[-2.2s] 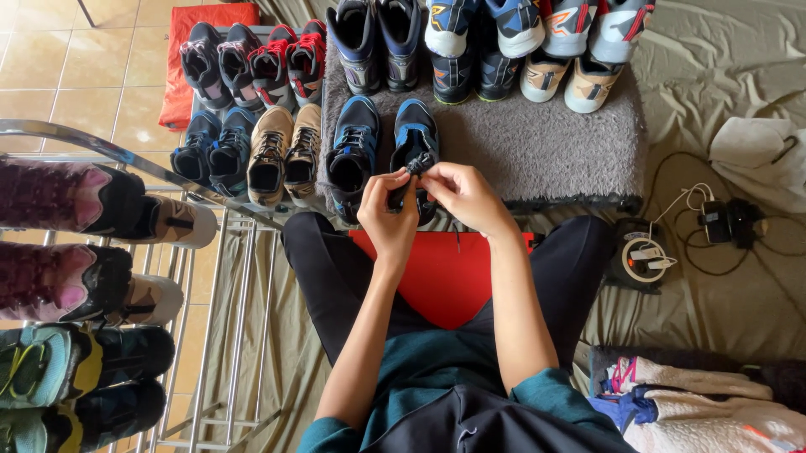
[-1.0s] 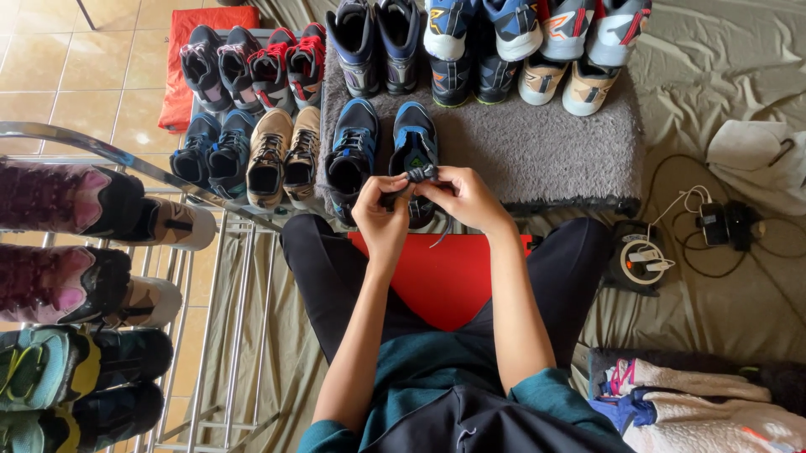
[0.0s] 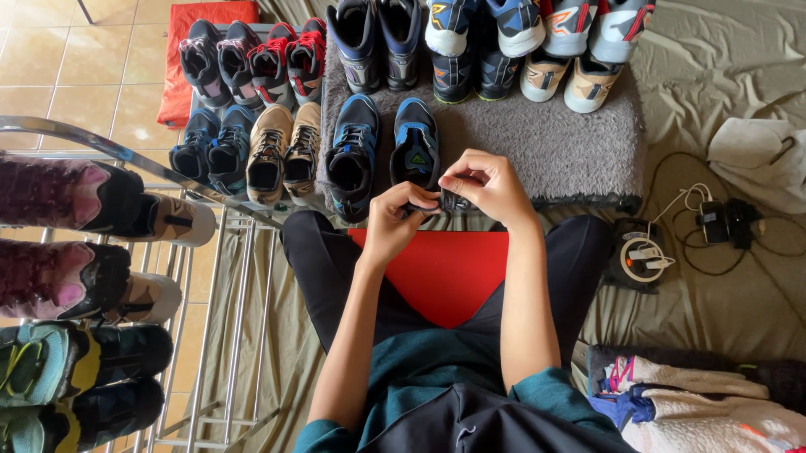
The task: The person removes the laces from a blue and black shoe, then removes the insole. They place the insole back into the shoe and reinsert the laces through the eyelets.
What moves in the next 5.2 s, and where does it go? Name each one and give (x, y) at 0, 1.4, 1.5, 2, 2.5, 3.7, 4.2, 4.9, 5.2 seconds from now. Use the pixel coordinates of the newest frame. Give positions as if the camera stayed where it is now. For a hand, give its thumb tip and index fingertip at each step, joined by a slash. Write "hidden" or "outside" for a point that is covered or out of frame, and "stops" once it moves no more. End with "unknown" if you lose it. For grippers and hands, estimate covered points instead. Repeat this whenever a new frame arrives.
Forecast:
dark bundled shoelace: (446, 203) (427, 165) (428, 163) (422, 162) (419, 161) (444, 197) (419, 170) (441, 210) (429, 182)
left hand: (440, 207)/(436, 207) (418, 178)/(417, 170) (419, 176)/(415, 167) (416, 174)/(405, 162) (410, 175)/(404, 168) (436, 204)/(429, 200) (408, 181)/(406, 179) (434, 214)/(431, 211) (420, 192)/(415, 188)
right hand: (439, 182)/(445, 181) (425, 172)/(427, 173) (425, 172)/(427, 173) (425, 169)/(426, 170) (421, 172)/(417, 178) (439, 174)/(438, 178) (420, 191)/(419, 198) (428, 186)/(433, 186) (419, 186)/(419, 178)

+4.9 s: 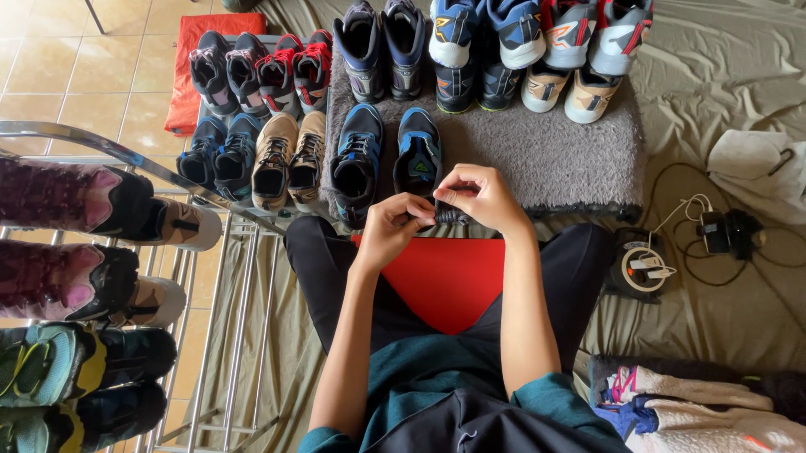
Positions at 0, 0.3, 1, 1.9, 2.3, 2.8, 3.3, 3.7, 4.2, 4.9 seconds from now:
dark bundled shoelace: (445, 215) (433, 188) (413, 185) (443, 222) (425, 187) (404, 172) (424, 189) (430, 198) (420, 170) (416, 175)
left hand: (437, 219)/(434, 217) (423, 198)/(419, 193) (399, 189)/(406, 182) (427, 220)/(434, 217) (408, 191)/(407, 188) (391, 182)/(392, 181) (410, 191)/(419, 195) (413, 199)/(426, 204) (422, 180)/(415, 168) (420, 191)/(409, 170)
right hand: (431, 192)/(437, 192) (423, 192)/(422, 185) (419, 195)/(417, 202) (459, 157)/(453, 153) (432, 178)/(427, 165) (406, 210)/(402, 211) (425, 178)/(430, 185) (427, 186)/(425, 195) (427, 158)/(427, 160) (421, 171)/(424, 169)

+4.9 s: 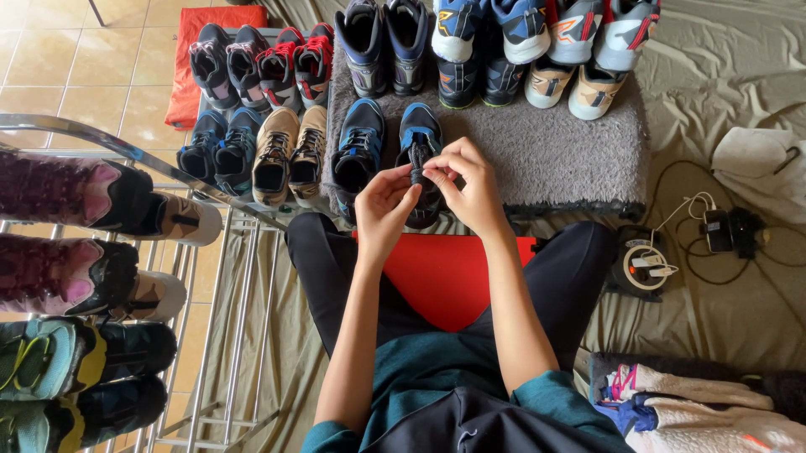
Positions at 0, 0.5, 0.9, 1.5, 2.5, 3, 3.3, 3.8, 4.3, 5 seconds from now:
left hand: (420, 187)/(410, 166) (422, 195)/(418, 171) (419, 195)/(413, 171) (412, 186)/(410, 166) (413, 191)/(415, 168) (405, 183)/(402, 161) (401, 183)/(400, 162) (408, 189)/(408, 167) (402, 181)/(410, 166) (417, 195)/(411, 181)
right hand: (422, 167)/(425, 165) (429, 168)/(429, 166) (423, 163)/(423, 166) (422, 174)/(420, 170) (423, 171)/(423, 167) (416, 164)/(415, 162) (411, 165)/(413, 163) (419, 183)/(417, 183) (415, 183)/(417, 165) (418, 185)/(419, 167)

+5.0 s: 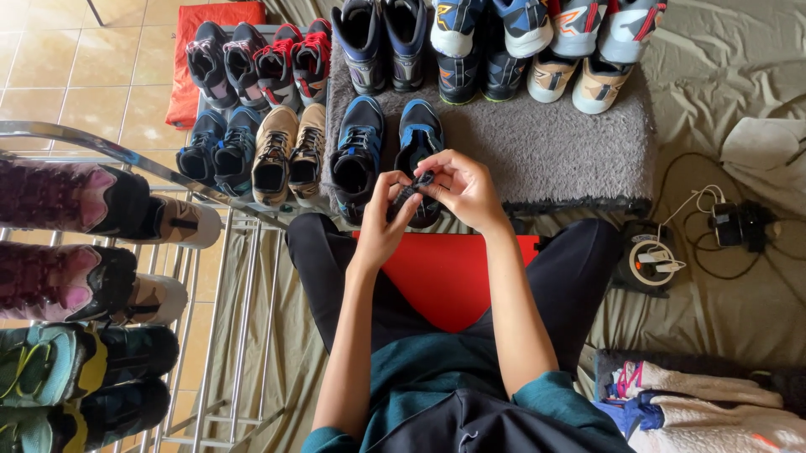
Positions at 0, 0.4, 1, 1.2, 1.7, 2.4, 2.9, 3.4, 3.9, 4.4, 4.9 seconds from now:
dark bundled shoelace: (416, 185) (414, 184) (416, 192) (422, 184) (424, 182) (409, 175) (419, 177) (441, 173) (498, 168) stops
left hand: (416, 196)/(411, 182) (418, 194)/(407, 185) (425, 200)/(415, 178) (417, 191)/(419, 174) (417, 191)/(416, 174) (408, 179)/(408, 163) (430, 181)/(424, 160) (435, 182)/(431, 164) (434, 202)/(426, 181) (434, 214)/(406, 187) (423, 214)/(390, 185)
right hand: (418, 187)/(419, 167) (417, 182)/(418, 167) (425, 186)/(424, 178) (428, 184)/(428, 176) (418, 188)/(422, 178) (413, 179)/(418, 175) (427, 178)/(426, 167) (455, 172)/(455, 163) (499, 183)/(508, 162) (462, 184)/(467, 165) (441, 171)/(432, 152)

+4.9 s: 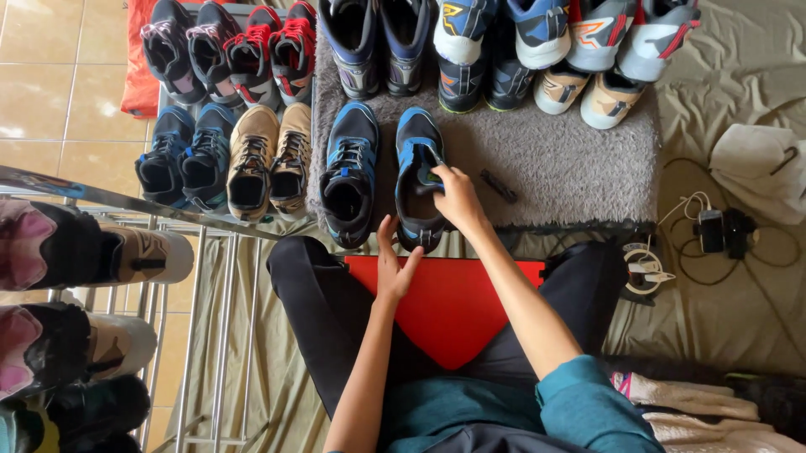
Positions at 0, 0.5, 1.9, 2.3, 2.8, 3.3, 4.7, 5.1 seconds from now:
blue and black shoe: (421, 179) (422, 226) (428, 229) (427, 234) (425, 236) (423, 233) (448, 227) (448, 227)
gray and cream insole: (422, 208) (422, 208) hidden (433, 252) (433, 226) (435, 248) (473, 232) (487, 251)
left hand: (422, 247)/(386, 214) (419, 248)/(402, 209) (405, 247)/(401, 214) (409, 250)/(402, 218) (413, 249)/(403, 219) (414, 248)/(403, 219) (457, 222)/(458, 209) (479, 234)/(491, 214)
right hand: (439, 192)/(430, 171) (443, 237)/(436, 222) (424, 246)/(433, 234) (419, 237)/(436, 242) (424, 200)/(429, 210) (430, 242)/(443, 249) (495, 239)/(501, 204) (520, 212)/(513, 190)

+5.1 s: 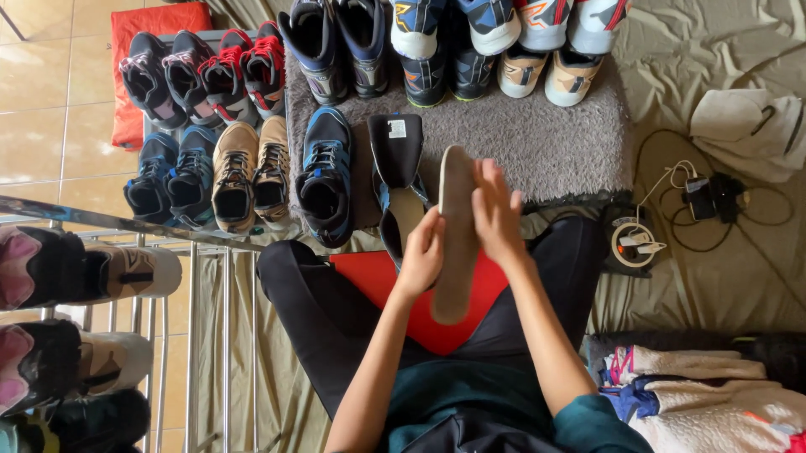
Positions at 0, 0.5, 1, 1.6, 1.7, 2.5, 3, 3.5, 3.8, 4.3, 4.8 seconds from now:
gray and cream insole: (455, 234) (451, 232) (431, 213) (428, 222) (428, 224) (390, 203) (389, 204) (428, 228) (431, 254) (453, 263) (458, 260)
left hand: (443, 218)/(454, 199) (437, 225)/(449, 210) (407, 209)/(414, 192) (400, 207)/(393, 188) (411, 202)/(411, 190) (357, 204)/(347, 192) (381, 203)/(354, 193) (435, 229)/(386, 183) (380, 205)/(344, 189) (435, 228)/(424, 193) (419, 219)/(410, 190)
right hand: (485, 194)/(473, 174) (487, 182)/(486, 161) (466, 200)/(465, 182) (443, 231)/(443, 208) (441, 232)/(442, 210) (434, 239)/(431, 200) (432, 246)/(421, 222) (429, 251)/(431, 215) (445, 273)/(433, 246) (452, 272)/(437, 236) (461, 273)/(447, 234)

